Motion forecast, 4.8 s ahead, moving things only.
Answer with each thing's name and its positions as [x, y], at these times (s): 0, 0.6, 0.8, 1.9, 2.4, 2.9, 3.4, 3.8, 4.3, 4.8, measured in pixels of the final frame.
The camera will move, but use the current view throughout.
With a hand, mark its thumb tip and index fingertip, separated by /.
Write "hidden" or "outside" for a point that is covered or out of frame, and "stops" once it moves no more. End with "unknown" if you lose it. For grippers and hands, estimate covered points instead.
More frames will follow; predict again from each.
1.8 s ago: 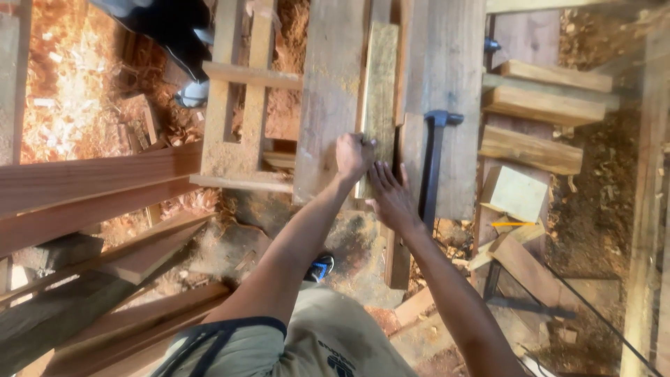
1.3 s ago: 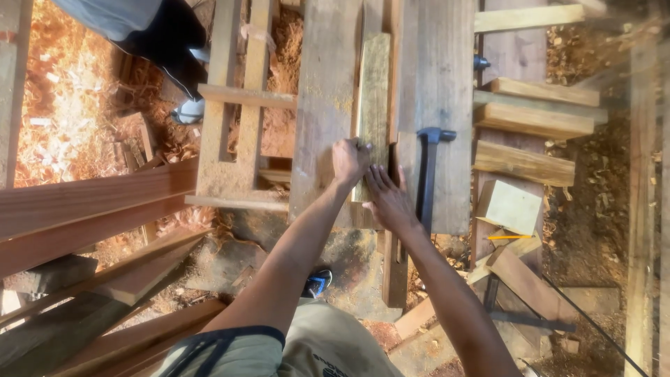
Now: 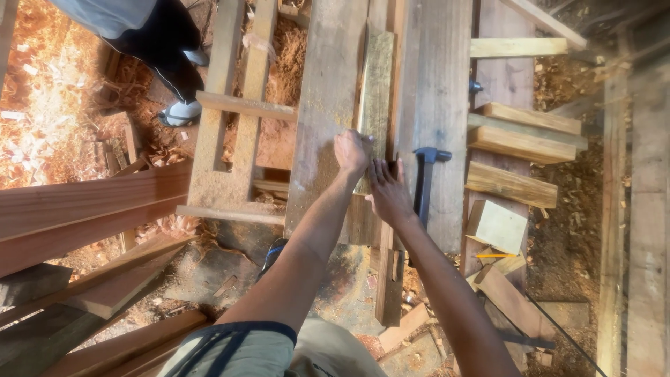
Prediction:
long narrow greenish wooden plank: [374, 111] [375, 103] [377, 98] [376, 89] [378, 83] [376, 79] [375, 73] [374, 70] [374, 66] [373, 60]
left hand: [371, 141]/[364, 143] [367, 184]/[367, 154] [361, 188]/[366, 150] [362, 167]/[369, 139] [372, 170]/[369, 136] [367, 161]/[369, 130] [371, 163]/[372, 130] [344, 146]/[344, 134] [306, 155]/[286, 135] [306, 156]/[288, 135]
right hand: [366, 198]/[370, 162] [370, 189]/[373, 155] [374, 182]/[375, 151] [370, 177]/[378, 139] [372, 170]/[379, 133] [388, 156]/[378, 128] [390, 150]/[377, 124] [373, 158]/[380, 122] [372, 153]/[380, 116] [371, 145]/[380, 108]

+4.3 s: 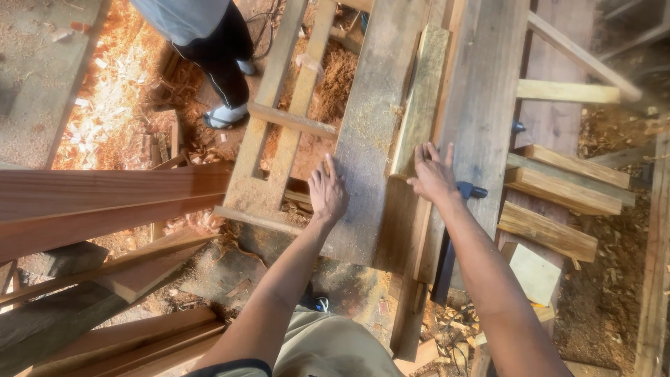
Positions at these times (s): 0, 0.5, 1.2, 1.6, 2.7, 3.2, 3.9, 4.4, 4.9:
long narrow greenish wooden plank: [421, 101] [421, 95] [422, 90] [423, 86] [423, 77] [424, 75] [425, 69] [426, 66] [427, 62]
right hand: [407, 183]/[420, 149] [407, 176]/[421, 141] [409, 169]/[423, 134] [409, 165]/[424, 130] [412, 158]/[425, 124] [413, 154]/[425, 120] [415, 149]/[425, 115] [415, 144]/[426, 110] [416, 140]/[426, 107]

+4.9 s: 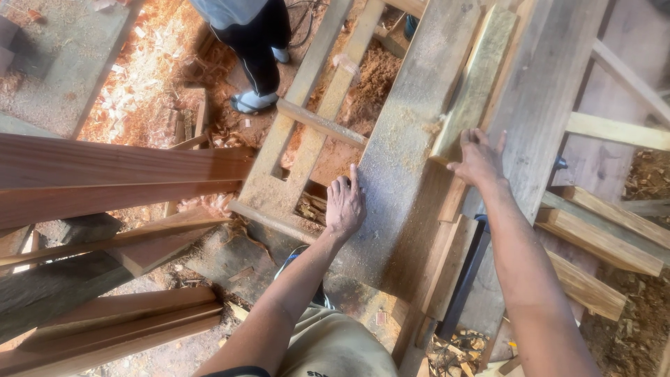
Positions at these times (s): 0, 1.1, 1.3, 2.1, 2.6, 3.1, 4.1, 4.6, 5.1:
long narrow greenish wooden plank: [474, 86] [474, 78] [475, 78] [477, 74] [477, 73] [477, 68] [482, 62] stops
right hand: [448, 167]/[465, 133] [451, 160]/[468, 123] [451, 158]/[468, 123] [452, 154]/[469, 120] [453, 151]/[469, 117] [454, 149]/[470, 115] [456, 144]/[472, 108] [457, 142]/[473, 106] [459, 137]/[473, 103]

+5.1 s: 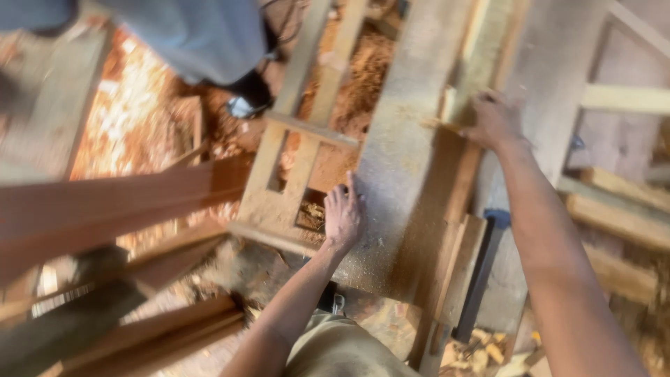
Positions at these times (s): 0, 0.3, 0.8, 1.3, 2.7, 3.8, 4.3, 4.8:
long narrow greenish wooden plank: [482, 47] [472, 77] [469, 75] [475, 61] outside outside outside [562, 133]
left hand: [363, 195]/[350, 172] [367, 193]/[353, 170] [368, 193]/[355, 169] [369, 195]/[355, 170] [363, 196]/[348, 171] [359, 213]/[345, 185] [358, 206]/[348, 179] [372, 196]/[355, 169]
right hand: [460, 131]/[473, 92] [461, 133]/[479, 92] [461, 131]/[476, 87] [461, 127]/[478, 84] [479, 73]/[493, 38] outside outside [605, 89]/[651, 84]

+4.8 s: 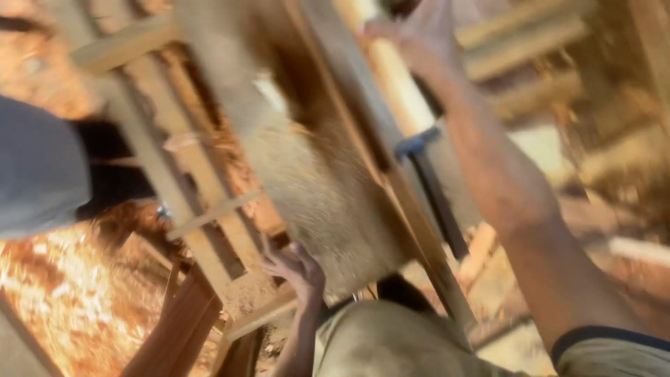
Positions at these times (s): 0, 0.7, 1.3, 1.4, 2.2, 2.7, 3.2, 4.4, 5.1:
long narrow greenish wooden plank: [387, 58] [586, 248] [585, 102] [563, 100] [544, 101] stops
short wide yellow-brown wooden plank: [514, 54] [514, 54] [514, 54] [514, 54] [523, 60] [567, 128] [507, 241] [368, 215] [358, 195]
left hand: [295, 241]/[264, 232] [604, 269]/[590, 242] [524, 179]/[531, 123] [506, 164]/[517, 111] [499, 85]/[504, 60] [617, 222]/[655, 202] [444, 315]/[403, 268] [367, 220]/[334, 207] [355, 194]/[323, 183]
right hand: [365, 27]/outside [605, 282]/[595, 270] [600, 114]/[565, 124] [584, 110]/[555, 120] [601, 154]/[586, 162] [598, 174]/[585, 164] [513, 329]/[505, 287] [407, 302]/[400, 268] [395, 283]/[390, 246]

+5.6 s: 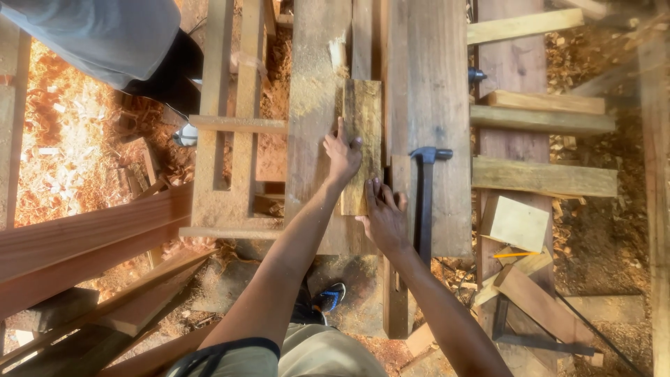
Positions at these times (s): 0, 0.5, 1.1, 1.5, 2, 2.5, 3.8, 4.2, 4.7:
short wide yellow-brown wooden plank: [361, 147] [360, 139] [358, 131] [357, 128] [358, 124] [359, 121] [360, 109] [358, 107] [359, 101]
left hand: [360, 140]/[339, 120] [359, 133]/[338, 112] [359, 127]/[337, 106] [360, 123]/[337, 103] [365, 130]/[339, 106] [366, 138]/[345, 127] [366, 122]/[349, 116] [366, 132]/[351, 117] [351, 171]/[354, 133]
right hand: [355, 218]/[369, 180] [354, 209]/[369, 172] [352, 203]/[366, 163] [354, 198]/[366, 160] [354, 196]/[367, 159] [350, 194]/[364, 155] [353, 179]/[365, 140] [356, 177]/[367, 140] [363, 174]/[370, 135]

